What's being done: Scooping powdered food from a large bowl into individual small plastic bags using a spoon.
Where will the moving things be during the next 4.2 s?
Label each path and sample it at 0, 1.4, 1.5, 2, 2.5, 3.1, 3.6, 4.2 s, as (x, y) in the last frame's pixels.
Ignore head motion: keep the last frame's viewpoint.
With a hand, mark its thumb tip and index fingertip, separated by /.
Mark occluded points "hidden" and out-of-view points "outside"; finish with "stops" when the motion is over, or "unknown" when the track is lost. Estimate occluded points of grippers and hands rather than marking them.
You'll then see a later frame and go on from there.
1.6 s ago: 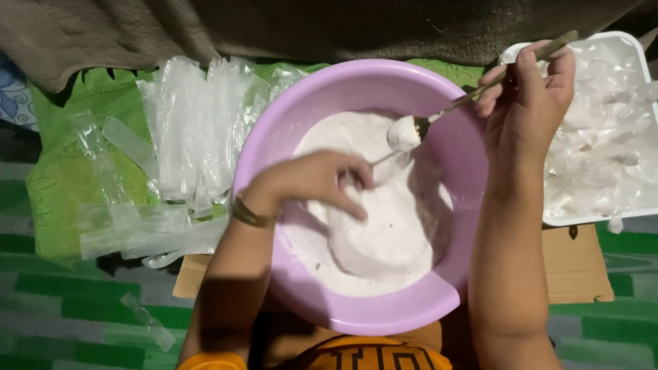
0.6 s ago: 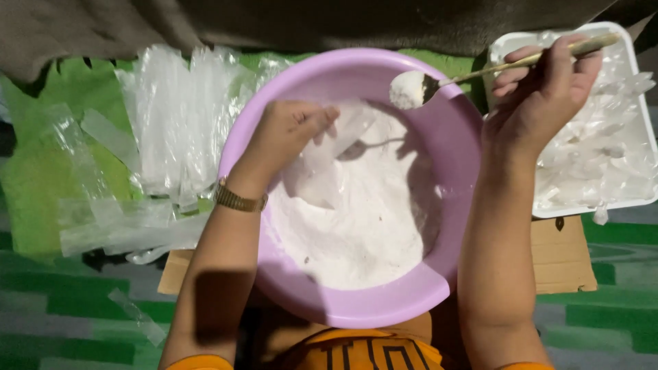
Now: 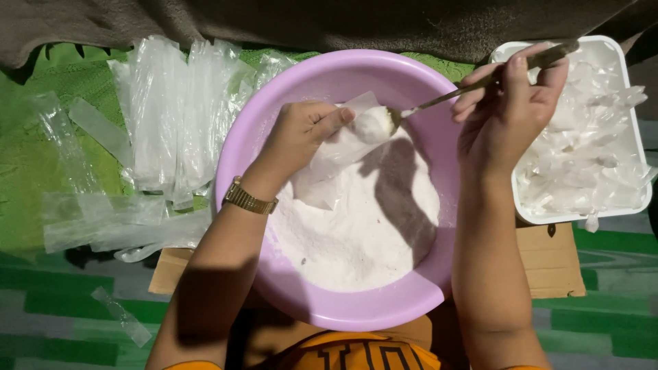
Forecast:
long gold metal spoon: (458, 92) (379, 192) stops
small clear plastic bag: (334, 149) (425, 81) (422, 85) (348, 110) (374, 116) (370, 109) (375, 96) (373, 114)
left hand: (349, 114)/(333, 143) (418, 145)/(413, 154) (394, 143)/(386, 163) (340, 98)/(344, 86) (369, 117)/(376, 104) (374, 103)/(373, 106) (374, 112)/(369, 92) (372, 123)/(369, 111)
right hand: (518, 54)/(521, 57) (474, 74)/(473, 79) (477, 74)/(496, 67) (355, 131)/(344, 137) (384, 117)/(381, 99) (361, 116)/(375, 120) (376, 113)/(382, 111) (370, 120)/(372, 116)

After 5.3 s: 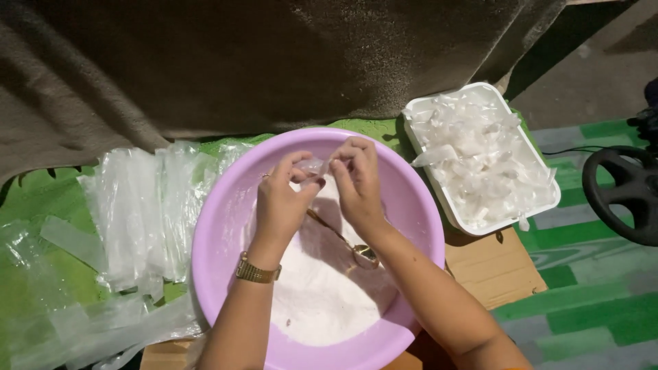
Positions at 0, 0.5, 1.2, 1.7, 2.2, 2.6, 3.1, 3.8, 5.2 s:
long gold metal spoon: (341, 238) (341, 238) (327, 230) (331, 220) (334, 188) (317, 192) (296, 198) (391, 144) (391, 150)
small clear plastic bag: (73, 242) (73, 242) (73, 242) (68, 237) (23, 126) (247, 145) (251, 154) (274, 186) (296, 184)
left hand: (322, 186)/(311, 160) (316, 181)/(309, 156) (67, 215)/(57, 210) (95, 240)/(87, 260) outside/(11, 108) (265, 139)/(251, 130) (258, 151)/(252, 143) (281, 172)/(286, 186) (311, 164)/(317, 160)
right hand: (333, 161)/(332, 160) (485, 123)/(503, 112) (314, 211)/(320, 215) (315, 194)/(315, 204) (344, 153)/(336, 149) (327, 162)/(320, 165) (303, 175)/(299, 183) (449, 109)/(440, 110) (479, 138)/(462, 124)

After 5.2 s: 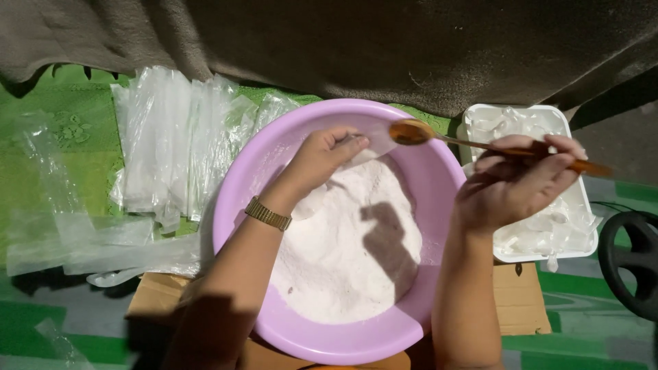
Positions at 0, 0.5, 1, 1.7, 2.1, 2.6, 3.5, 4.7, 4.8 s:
long gold metal spoon: (493, 148) (382, 219) stops
small clear plastic bag: (350, 156) (329, 143) (388, 153) (335, 155) (353, 158) (359, 150) (368, 142) (372, 142) (371, 146)
left hand: (369, 140)/(372, 137) (329, 125)/(334, 117) (382, 195)/(384, 176) (350, 135)/(349, 129) (352, 154)/(359, 128) (367, 144)/(372, 143) (365, 148)/(360, 118) (379, 164)/(364, 112) (374, 167)/(367, 118)
right hand: (572, 163)/(554, 143) (404, 140)/(402, 127) (399, 148)/(394, 153) (341, 177)/(330, 192) (364, 147)/(364, 137) (364, 149)/(372, 154) (369, 153)/(371, 151) (375, 152)/(376, 149) (379, 150)/(379, 148)

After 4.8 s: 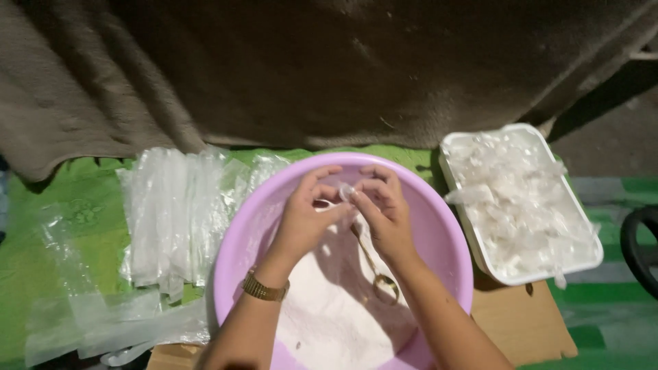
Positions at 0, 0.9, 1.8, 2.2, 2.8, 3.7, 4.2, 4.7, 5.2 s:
long gold metal spoon: (368, 257) (368, 257) (366, 258) (351, 235) (359, 219) (342, 225) (378, 209) (434, 183) (442, 181)
small clear plastic bag: hidden hidden hidden (214, 148) (274, 171) (260, 203) (265, 183) (309, 196) (316, 208)
left hand: (351, 212)/(339, 168) (162, 249)/(148, 229) (193, 178)/(191, 174) (214, 148)/(213, 156) (295, 158)/(277, 127) (269, 182)/(191, 145) (279, 199)/(276, 155) (308, 207)/(304, 202) (316, 212)/(317, 214)
right hand: (353, 195)/(354, 193) (513, 161)/(530, 151) (338, 225)/(350, 221) (341, 200)/(342, 203) (383, 175)/(379, 185) (376, 173)/(373, 181) (430, 161)/(425, 163) (502, 155)/(490, 158) (509, 157)/(497, 160)

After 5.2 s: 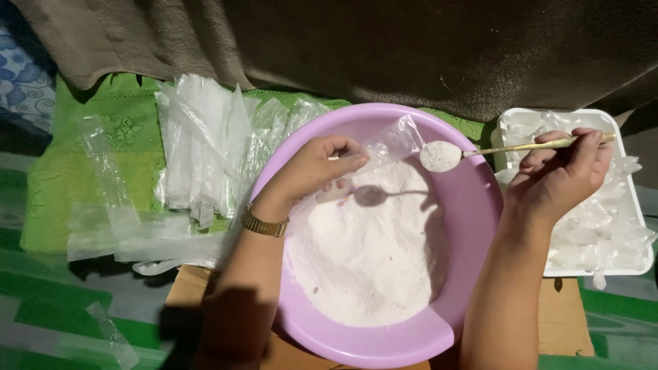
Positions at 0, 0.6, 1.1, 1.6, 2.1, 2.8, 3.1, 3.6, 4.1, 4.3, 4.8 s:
long gold metal spoon: (511, 148) (488, 156) (404, 191) (404, 193) (404, 193) (382, 197) (382, 197) (476, 147) (481, 147) (479, 147) (472, 148)
small clear plastic bag: (365, 156) (351, 151) (362, 119) (375, 187) (339, 164) (350, 153) (348, 150) (353, 167) (364, 172) (365, 172) (370, 182)
left hand: (364, 160)/(365, 163) (359, 142)/(365, 148) (320, 121)/(333, 127) (340, 121)/(361, 114) (364, 148)/(354, 131) (362, 140)/(359, 145) (355, 125)/(357, 149) (366, 146)/(360, 171) (376, 153)/(368, 180) (380, 156)/(369, 184) (391, 162)/(385, 194)
right hand: (595, 134)/(577, 135) (566, 127)/(547, 132) (430, 138)/(416, 146) (400, 163)/(402, 163) (407, 162)/(425, 183) (375, 158)/(376, 167) (383, 159)/(381, 161) (529, 121)/(527, 125) (538, 124)/(533, 127) (536, 122)/(533, 127) (526, 123)/(523, 124)

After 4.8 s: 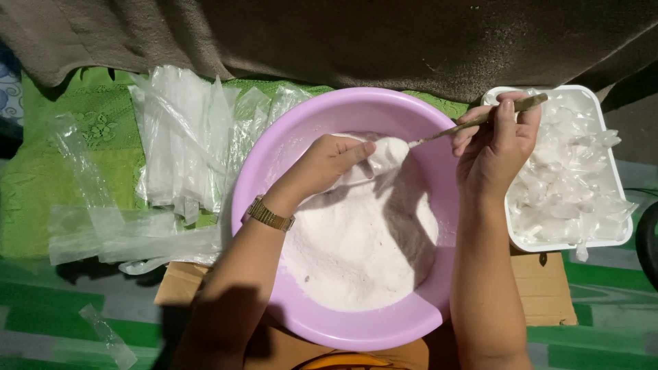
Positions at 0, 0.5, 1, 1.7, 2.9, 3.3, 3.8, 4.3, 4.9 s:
long gold metal spoon: (455, 128) (467, 145) (448, 153) (390, 208) stops
small clear plastic bag: (355, 168) (353, 176) (341, 152) (375, 156) (364, 183) (366, 144) (386, 130) (368, 130) (383, 137)
left hand: (375, 146)/(371, 179) (376, 136)/(395, 156) (360, 134)/(371, 133) (385, 161)/(401, 120) (380, 176)/(379, 168) (377, 138)/(380, 139) (381, 137)/(381, 135) (376, 131)/(379, 131) (392, 161)/(392, 151)
right hand: (508, 100)/(504, 102) (514, 136)/(508, 131) (490, 99)/(488, 103) (370, 164)/(369, 160) (354, 167)/(354, 168) (359, 155)/(364, 146) (385, 137)/(394, 139) (381, 139)/(383, 131) (396, 138)/(394, 141)

